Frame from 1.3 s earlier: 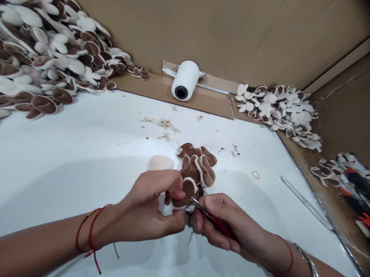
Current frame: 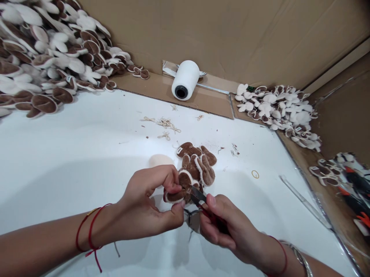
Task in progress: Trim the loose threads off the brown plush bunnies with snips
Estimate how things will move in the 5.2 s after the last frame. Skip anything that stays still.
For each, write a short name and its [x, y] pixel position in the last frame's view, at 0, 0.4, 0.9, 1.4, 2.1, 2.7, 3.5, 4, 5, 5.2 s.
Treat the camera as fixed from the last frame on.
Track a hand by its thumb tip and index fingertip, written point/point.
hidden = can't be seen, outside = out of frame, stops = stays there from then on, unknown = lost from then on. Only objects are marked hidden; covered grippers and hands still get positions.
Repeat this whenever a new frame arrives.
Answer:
red-handled thread snips: [207, 209] [205, 208] [199, 209] [203, 208] [203, 201] [203, 202] [208, 205] [207, 204] stops
left hand: [180, 198]/[167, 201] [179, 199]/[166, 202] [177, 198]/[165, 201] [179, 198]/[167, 199] [190, 201]/[173, 191] [192, 206]/[176, 193] [182, 197]/[169, 190] [184, 201]/[169, 194] stops
right hand: [205, 192]/[214, 243] [202, 194]/[209, 246] [200, 202]/[218, 242] [205, 208]/[223, 235] [203, 200]/[212, 246] [203, 199]/[209, 252] [205, 193]/[217, 252] [203, 192]/[218, 251] [203, 196]/[214, 249] [201, 197]/[214, 250]

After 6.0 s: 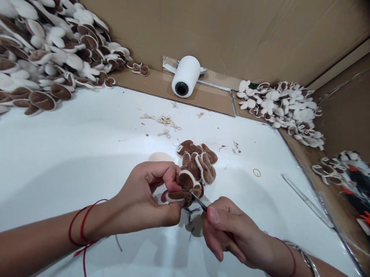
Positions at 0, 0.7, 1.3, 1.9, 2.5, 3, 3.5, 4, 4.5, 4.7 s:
red-handled thread snips: [205, 208] [205, 207] [213, 202] [221, 192] [229, 187] [226, 189] [217, 191] [217, 193] [223, 179] [224, 174]
brown and cream plush bunny: [183, 191] [184, 188] [182, 182] [198, 199] [197, 191] [202, 191] [194, 199] [196, 198] [201, 183] [203, 181]
left hand: [175, 208]/[161, 195] [176, 203]/[164, 190] [176, 190]/[158, 179] [197, 206]/[194, 187] [195, 184]/[183, 176] [198, 195]/[194, 183] [196, 205]/[192, 195] [192, 192]/[189, 201] [197, 182]/[183, 189] [195, 177]/[182, 185]
right hand: [204, 202]/[217, 265] [203, 199]/[217, 262] [212, 198]/[224, 261] [195, 218]/[207, 208] [205, 195]/[210, 193] [201, 196]/[203, 198] [198, 208]/[196, 209] [198, 201]/[203, 210] [207, 187]/[209, 192] [210, 184]/[214, 194]

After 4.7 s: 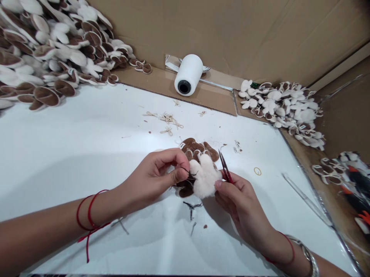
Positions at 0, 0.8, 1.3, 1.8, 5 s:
red-handled thread snips: [226, 171] [223, 167] [236, 171] [223, 191] [305, 153]
brown and cream plush bunny: [205, 177] [211, 184] [211, 197] [201, 200] hidden
left hand: [199, 172]/[185, 180] [193, 181]/[182, 191] [184, 168]/[184, 174] [193, 188]/[196, 196] [184, 177]/[205, 171]
right hand: [212, 179]/[216, 190] [213, 184]/[230, 209] [219, 182]/[224, 195] [205, 201]/[213, 209] [295, 146]/[297, 144]

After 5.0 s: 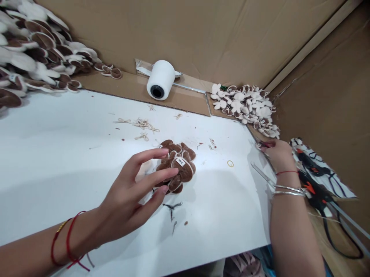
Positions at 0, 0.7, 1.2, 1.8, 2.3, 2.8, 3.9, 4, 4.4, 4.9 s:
red-handled thread snips: [266, 145] [196, 179] [210, 166] [190, 175] [185, 190] [189, 194] [201, 187] [201, 188] [198, 188] [197, 185]
brown plush bunny with label: [180, 169] [174, 191] [170, 184] [173, 194] [176, 205] [174, 197] [176, 203] [176, 204] [174, 201] [177, 195]
cream string bow: hidden hidden [171, 175] [175, 184] hidden hidden [172, 192] [172, 192] [174, 190] [176, 187]
left hand: [158, 182]/[175, 173] [177, 200]/[183, 181] [174, 199]/[155, 185] [175, 207]/[172, 205] [169, 207]/[166, 225] [179, 206]/[169, 215] [164, 202]/[157, 219] [164, 203]/[156, 219] [167, 207]/[162, 221] [172, 208]/[171, 222]
right hand: [258, 140]/[260, 137] [184, 184]/[179, 175] [184, 184]/[188, 172] [174, 188]/[182, 190] [160, 230]/[175, 201] [172, 214]/[181, 207] [180, 212]/[194, 204] [180, 214]/[194, 206] [176, 211]/[191, 203] [175, 202]/[188, 201]

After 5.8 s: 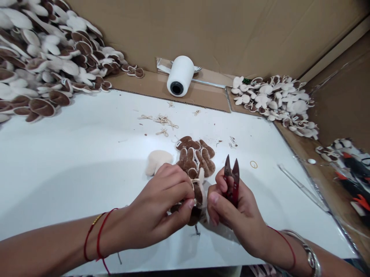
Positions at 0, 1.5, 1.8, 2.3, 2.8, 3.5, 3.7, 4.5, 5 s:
red-handled thread snips: [231, 180] [241, 200] [261, 203] [243, 174] [238, 185] [273, 151] [238, 163] [222, 209] [220, 201]
brown plush bunny with label: [198, 195] [203, 193] [210, 188] [206, 179] [198, 182] [193, 179] [193, 179] [206, 214] [211, 229]
cream string bow: [195, 182] [201, 185] [210, 182] [209, 170] [196, 175] [194, 172] [193, 173] [199, 196] [199, 211]
left hand: [189, 201]/[191, 213] [197, 203]/[188, 218] [186, 188]/[178, 205] [194, 185]/[190, 198] [199, 187]/[192, 200] [192, 181]/[191, 165] [194, 182]/[201, 169] [200, 208]/[188, 219] [208, 219]/[192, 250]
right hand: [206, 191]/[221, 197] [202, 202]/[222, 207] [215, 191]/[243, 201] [212, 181]/[228, 186] [200, 195]/[203, 188] [258, 144]/[254, 139] [232, 160]/[222, 177] [192, 223]/[212, 227] [206, 238]/[226, 242]

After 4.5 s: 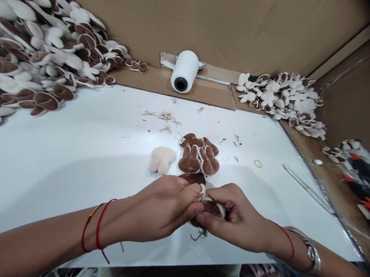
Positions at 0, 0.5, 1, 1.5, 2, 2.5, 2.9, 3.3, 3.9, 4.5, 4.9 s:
red-handled thread snips: [227, 208] [225, 199] [228, 177] [222, 189] [224, 193] [209, 190] [210, 191] [211, 190] [212, 191] [213, 188] [209, 189]
brown plush bunny with label: [210, 212] [217, 227] [218, 202] [201, 195] [195, 182] [193, 176] [194, 180] [195, 179] [197, 184] stops
cream string bow: [202, 193] [204, 208] [179, 179] [158, 154] stops
left hand: [204, 206]/[192, 216] [213, 217]/[196, 247] [179, 138]/[155, 112] [208, 220]/[205, 178] [195, 184]/[191, 170] [194, 180]/[184, 181] [198, 188]/[190, 186] [198, 187]/[191, 187] [200, 193]/[194, 190] stops
right hand: [196, 220]/[216, 225] [211, 236]/[232, 241] [216, 212]/[200, 201] [197, 204]/[200, 207] [223, 179]/[225, 213] [206, 184]/[227, 222] [206, 183]/[225, 220] [209, 183]/[228, 220] [210, 184]/[226, 222] [210, 181]/[225, 216] [208, 180]/[223, 218]

